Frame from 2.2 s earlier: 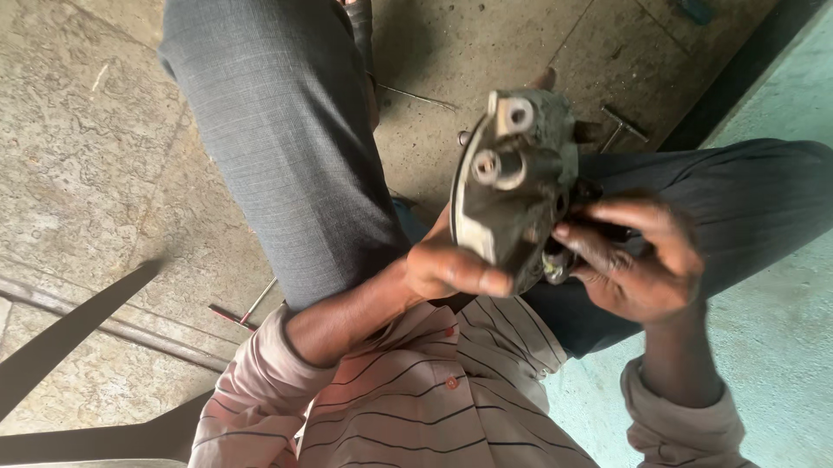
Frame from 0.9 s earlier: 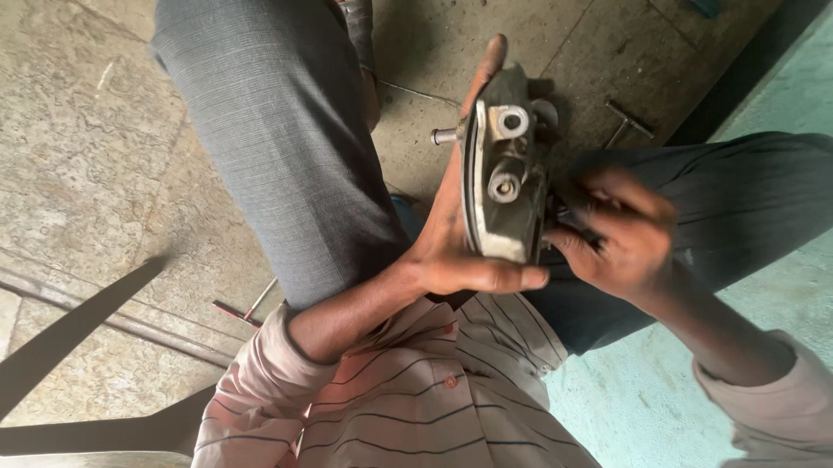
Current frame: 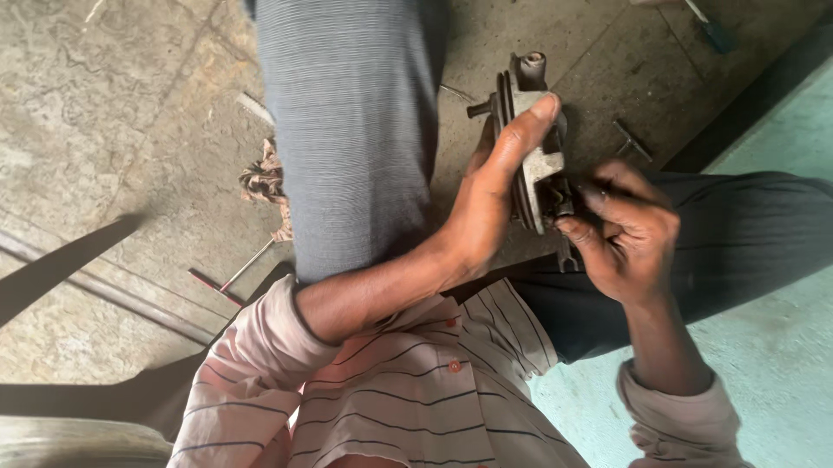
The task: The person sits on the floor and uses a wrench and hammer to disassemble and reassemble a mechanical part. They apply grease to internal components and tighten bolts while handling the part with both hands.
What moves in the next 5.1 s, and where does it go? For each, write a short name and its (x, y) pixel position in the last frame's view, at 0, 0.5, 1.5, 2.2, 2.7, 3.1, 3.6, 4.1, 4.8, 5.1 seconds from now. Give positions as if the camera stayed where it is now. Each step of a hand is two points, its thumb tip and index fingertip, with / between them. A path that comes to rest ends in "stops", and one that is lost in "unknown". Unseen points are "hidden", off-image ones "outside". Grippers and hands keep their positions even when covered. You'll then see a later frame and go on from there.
round metal brake plate with lever arm: (531, 149) (532, 149) (571, 180) (573, 175) (556, 136) (570, 131) (566, 134) stops
left hand: (527, 111)/(543, 103) (498, 98)/(533, 84) (545, 239)/(559, 183) (553, 226)/(554, 176) (549, 188)/(536, 143) (559, 192)/(546, 148) (556, 193)/(544, 142) (555, 185)/(542, 140) (553, 183)/(533, 134) (548, 185)/(529, 135)
right hand: (564, 216)/(569, 196) (531, 241)/(578, 182) (573, 243)/(604, 223) (656, 299)/(645, 294) (646, 298)/(640, 288) (664, 295)/(643, 289) (663, 303)/(641, 290) (677, 311)/(645, 292) (679, 315)/(641, 299) (664, 320)/(644, 303)

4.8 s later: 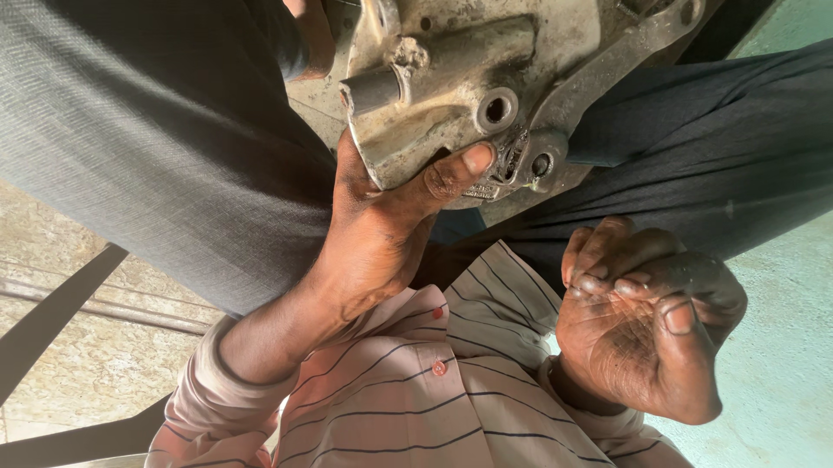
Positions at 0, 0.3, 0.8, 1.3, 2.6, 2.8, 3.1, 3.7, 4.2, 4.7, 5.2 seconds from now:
round metal brake plate with lever arm: (479, 78) (478, 79) (473, 80) (468, 78) (487, 103) (510, 112) (516, 112) (507, 110) (523, 123) (542, 168) (559, 202)
left hand: (474, 162)/(444, 91) (472, 165)/(441, 93) (469, 163)/(433, 91) (464, 160)/(430, 89) (520, 233)/(494, 143) (523, 245)/(498, 152) (525, 254)/(500, 155) (519, 242)/(491, 172) (521, 245)/(480, 156) (523, 288)/(481, 131) (529, 305)/(462, 120)
right hand: (681, 313)/(626, 294) (660, 320)/(631, 300) (669, 324)/(625, 312) (677, 324)/(626, 322) (634, 230)/(676, 145) (638, 208)/(594, 163) (599, 225)/(575, 165) (579, 228)/(591, 164) (567, 223)/(603, 176) (546, 258)/(614, 206) (576, 263)/(618, 212)

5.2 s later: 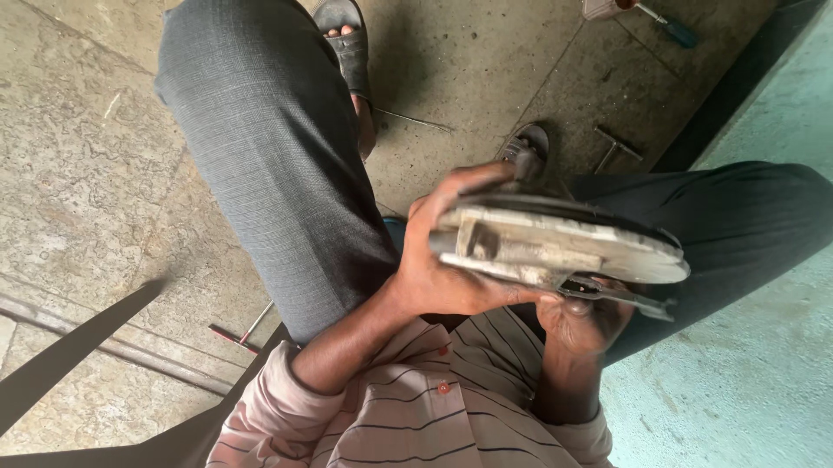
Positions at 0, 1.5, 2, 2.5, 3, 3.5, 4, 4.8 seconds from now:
round metal brake plate with lever arm: (560, 243) (549, 201) (561, 266) (537, 218) (579, 186) (613, 181) (529, 47) (589, 93)
left hand: (541, 306)/(507, 171) (540, 251)/(521, 157) (540, 325)/(550, 233) (533, 255)/(528, 182) (616, 204)/(623, 131) (625, 171)/(619, 144) (546, 17)/(555, 11) (543, 34)/(547, 19)
right hand: (570, 303)/(602, 263) (586, 236)/(607, 184) (577, 328)/(623, 220) (562, 220)/(574, 179) (489, 184)/(501, 139) (681, 179)/(675, 125) (627, 65)/(676, 19) (702, 79)/(707, 119)

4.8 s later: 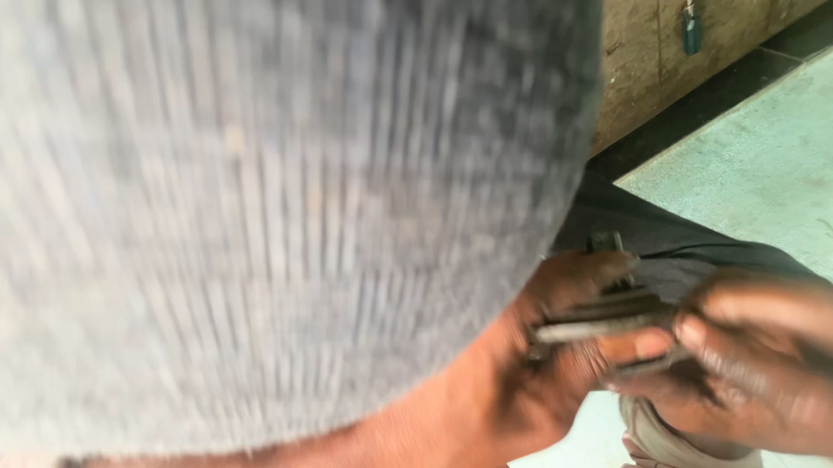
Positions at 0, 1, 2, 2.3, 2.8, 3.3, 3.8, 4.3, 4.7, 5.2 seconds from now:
round metal brake plate with lever arm: (601, 319) (610, 323) (643, 355) (635, 406) (609, 336) (599, 269) (599, 366) (624, 382) (681, 344) (633, 292)
left hand: (658, 363)/(647, 285) (609, 351)/(633, 288) outside/(720, 442) outside/(703, 400) (632, 388)/(650, 287) (654, 286)/(660, 236) (628, 360)/(645, 276) (654, 381)/(680, 291) (690, 390)/(756, 285) (634, 274)/(662, 195)
right hand: (689, 341)/(661, 359) (624, 370)/(677, 333) (663, 418)/(707, 363) (658, 444)/(760, 392) (636, 327)/(765, 286) (666, 133)/(726, 116) outside (653, 410)/(700, 342) (699, 344)/(707, 334) (660, 313)/(690, 277)

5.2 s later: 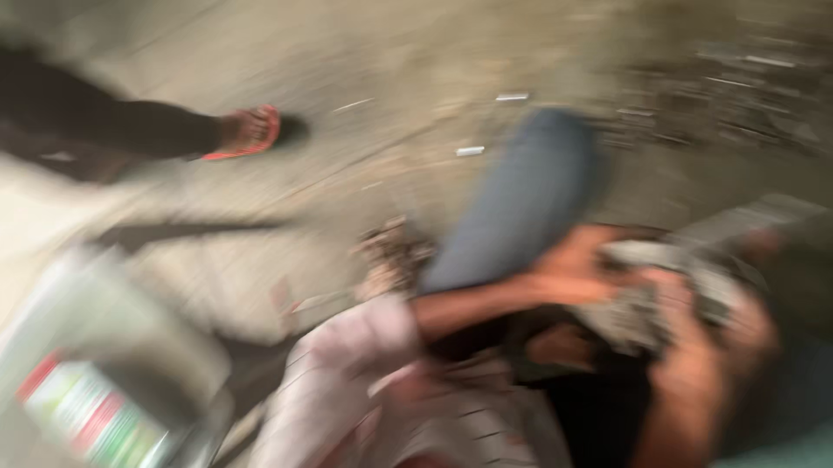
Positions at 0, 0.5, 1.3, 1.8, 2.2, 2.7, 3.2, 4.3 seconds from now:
round metal brake plate with lever arm: (664, 292) (706, 237) (770, 258) (813, 271) (815, 270) outside (811, 273) (793, 281)
plain steel T-handle wrench: hidden hidden outside outside outside (789, 424) (763, 373) outside
left hand: (661, 279)/(671, 242) (728, 150)/(693, 150) (748, 186)/(746, 215) (792, 188)/(793, 220) (819, 202)/(792, 218) (825, 204)/(813, 227) (802, 196)/(781, 240) (822, 215)/(776, 220)
right hand: (675, 286)/(691, 270) outside outside (758, 449)/(779, 437) outside (708, 441)/(719, 420) (702, 397)/(728, 392) (732, 442)/(737, 426)

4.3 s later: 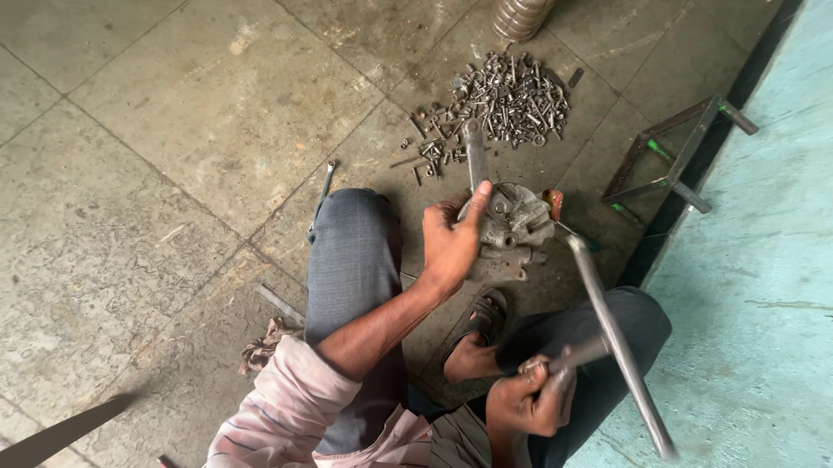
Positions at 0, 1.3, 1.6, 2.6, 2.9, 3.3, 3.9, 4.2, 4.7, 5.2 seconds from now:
round metal brake plate with lever arm: (505, 230) (496, 216) (487, 223) (483, 217) (483, 219) (484, 217) (500, 212) (497, 222) (503, 221) (496, 237)
plain steel T-handle wrench: (586, 352) (594, 408) (576, 355) (597, 410) (586, 387) (533, 366) (513, 322) (515, 316) (523, 324) (629, 293)
left hand: (484, 187)/(481, 200) (482, 194)/(476, 189) (468, 188)/(462, 191) (469, 201)/(464, 192) (466, 202)/(463, 193) (472, 208)/(457, 185) (467, 199)/(443, 188) (475, 208)/(474, 202) (480, 215)/(476, 197) (463, 212)/(470, 202)
right hand: (542, 354)/(544, 342) (551, 382)/(564, 364) (533, 366)/(542, 356) (545, 378)/(551, 358) (534, 375)/(536, 362) (527, 376)/(538, 358) (512, 367)/(509, 359) (504, 357)/(515, 344) (513, 358)/(519, 348) (589, 320)/(597, 305)

